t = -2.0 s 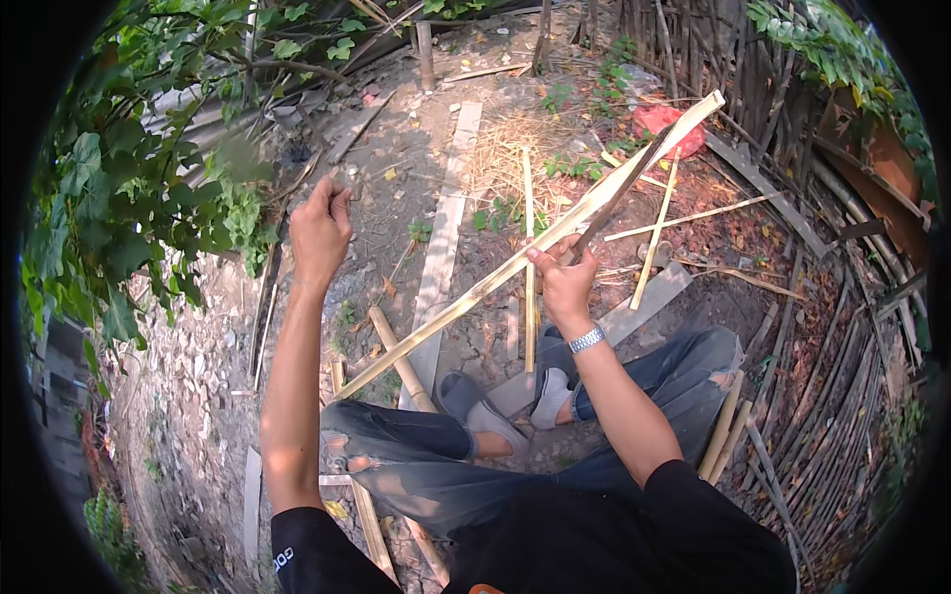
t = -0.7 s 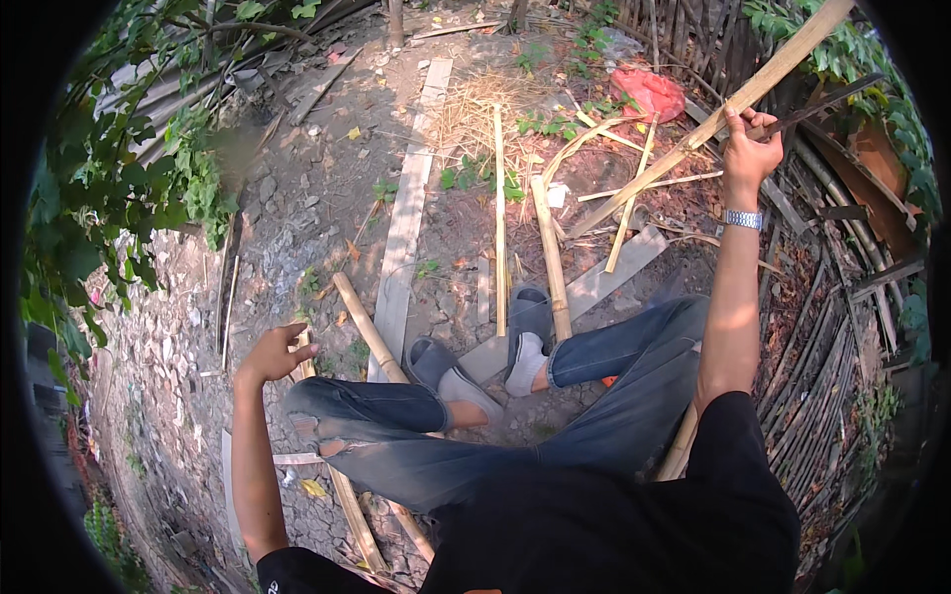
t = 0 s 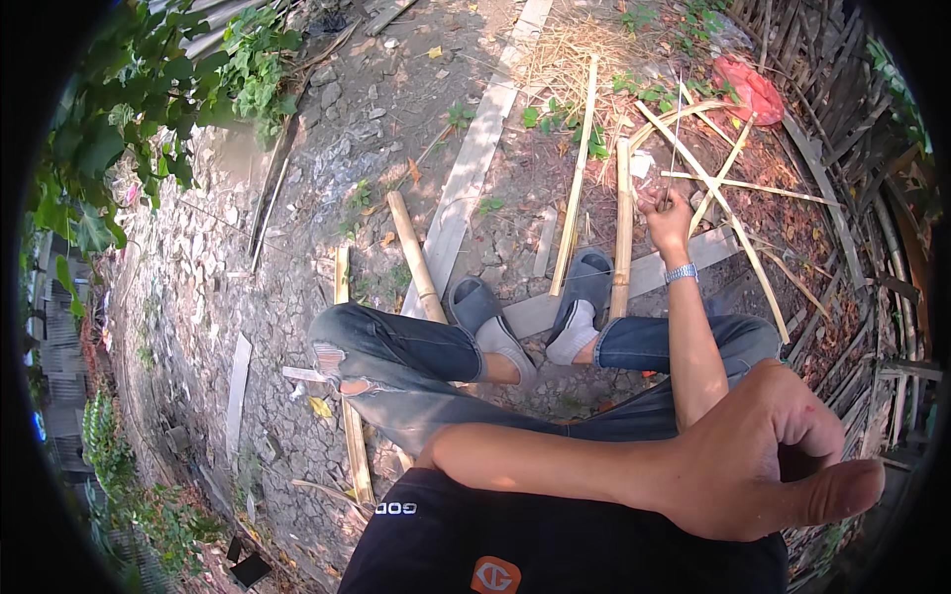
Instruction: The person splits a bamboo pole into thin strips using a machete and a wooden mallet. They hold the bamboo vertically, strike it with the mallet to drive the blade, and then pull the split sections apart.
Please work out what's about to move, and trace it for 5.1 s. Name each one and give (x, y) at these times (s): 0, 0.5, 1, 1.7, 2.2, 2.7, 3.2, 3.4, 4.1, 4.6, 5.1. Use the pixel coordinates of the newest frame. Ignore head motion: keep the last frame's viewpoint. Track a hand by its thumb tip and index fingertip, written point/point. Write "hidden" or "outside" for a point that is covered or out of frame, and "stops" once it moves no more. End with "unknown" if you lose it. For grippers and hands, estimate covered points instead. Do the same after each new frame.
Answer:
machete: (658, 198) (589, 222) (570, 231) (609, 113) (646, 129) (674, 104) (669, 103) (665, 93) (755, 91) (562, 159) (574, 138)
split bamboo slat: (578, 174) (578, 174) (588, 179) (564, 147) (584, 167) (579, 186) (512, 149) (517, 127) (491, 110) (473, 89) (481, 85)
left hand: (845, 508)/(771, 500) (853, 506)/(795, 469) (567, 332)/(552, 337) (503, 229)/(501, 211) (570, 232)/(586, 208) (569, 143)/(590, 119) (564, 332)/(422, 153) (486, 380)/(390, 86) (384, 39)/(365, 28) outside outside
right hand: (647, 205)/(658, 200) (564, 232)/(582, 229) (564, 244)/(575, 242) (550, 162)/(568, 157) (587, 170)/(589, 175) (581, 168)/(602, 185) (555, 154)/(576, 174) (546, 146)/(570, 167) (652, 143)/(635, 154) (663, 309)/(645, 254) (669, 291)/(656, 241)

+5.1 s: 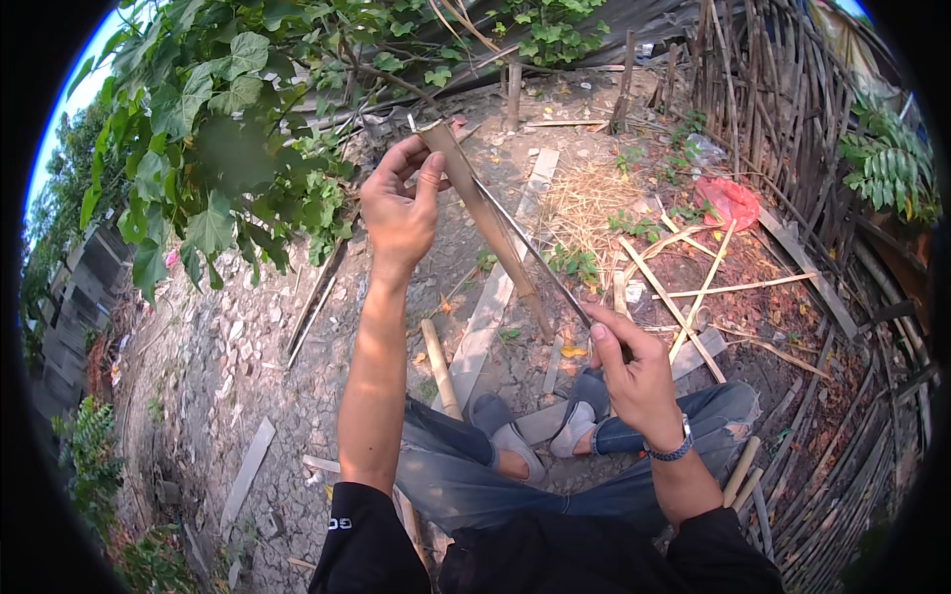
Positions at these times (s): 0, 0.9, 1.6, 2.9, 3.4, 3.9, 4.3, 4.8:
machete: (535, 255) (545, 232) (542, 288) (528, 289) (498, 215) (554, 342) (534, 243) (548, 369)
split bamboo slat: (492, 233) (494, 228) (511, 222) (473, 210) (464, 205) (457, 209) (466, 220) (449, 223)
left hand: (441, 155)/(436, 140) (448, 151)/(434, 141) (466, 138)/(457, 126) (427, 127)/(420, 117) (412, 127)/(403, 120) (385, 121)/(384, 120) (382, 117)/(378, 119) (362, 124)/(357, 125)
right hand: (596, 329)/(589, 306) (587, 319)/(587, 296) (559, 300)/(563, 308) (546, 312)/(545, 338) (523, 273)/(523, 301) (564, 354)/(555, 370) (547, 292)/(545, 314) (546, 371)/(544, 391)

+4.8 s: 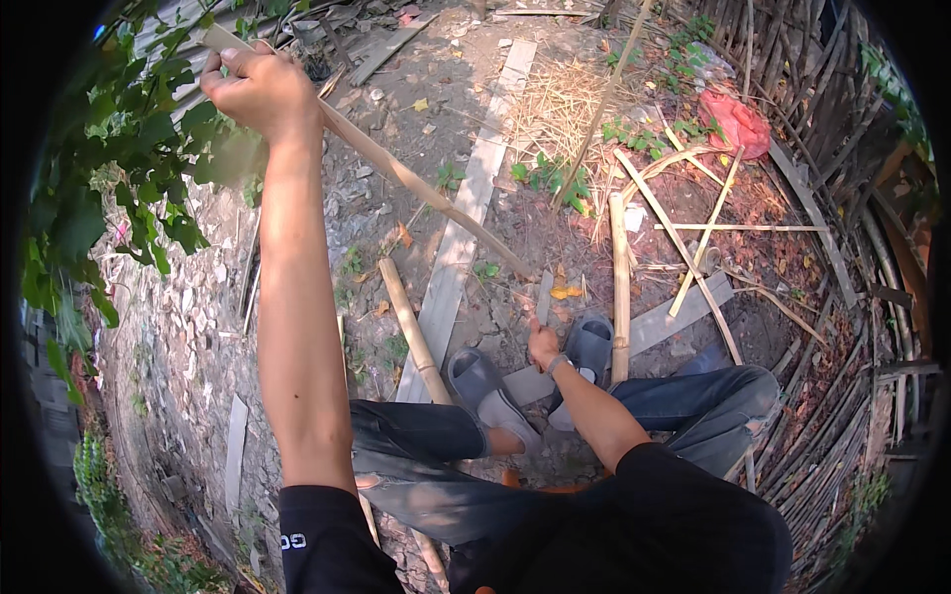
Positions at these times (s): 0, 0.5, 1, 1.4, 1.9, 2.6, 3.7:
machete: (533, 312) (491, 283) (505, 301) (505, 292) (533, 285) (504, 290) (497, 297)
split bamboo slat: (394, 168) (351, 179) (362, 167) (330, 182) (312, 196) (349, 177) (360, 177)
left hand: (225, 42)/(225, 44) (165, 18)/(172, 10) (189, 6)/(192, 3) (165, 68)/(161, 74) (150, 104)/(152, 100) (210, 21)/(206, 30) (213, 17)/(204, 31)
right hand: (531, 315)/(530, 337) (503, 292)/(498, 315) (507, 316)/(513, 338) (520, 304)/(510, 323) (559, 277)/(551, 287) (536, 333)/(538, 332) (524, 337)/(528, 342)

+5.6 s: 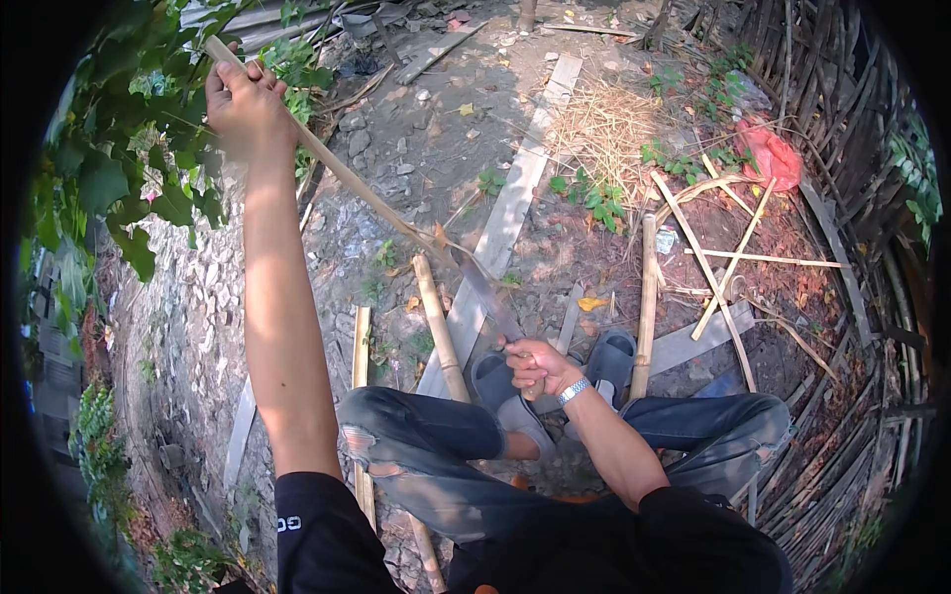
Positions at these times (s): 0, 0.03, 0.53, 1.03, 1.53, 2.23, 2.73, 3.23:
machete: (495, 309) (492, 309) (467, 257) (463, 260) (462, 233) (434, 221) (420, 187) (403, 175)
split bamboo slat: (364, 190) (361, 191) (380, 170) (374, 170) (381, 159) (363, 160) (357, 140) (341, 124)
left hand: (223, 63)/(237, 49) (225, 61)/(237, 47) (234, 41)/(240, 37) (246, 31)/(259, 28) (249, 28)/(255, 28) (240, 43)/(254, 47) (253, 36)/(265, 37) (268, 38)/(276, 43)
right hand: (508, 348)/(506, 348) (507, 350)/(499, 348) (474, 295)/(477, 281) (474, 314)/(470, 302) (480, 284)/(482, 268) (451, 273)/(449, 253) (438, 239)/(442, 218) (417, 238)/(418, 218)

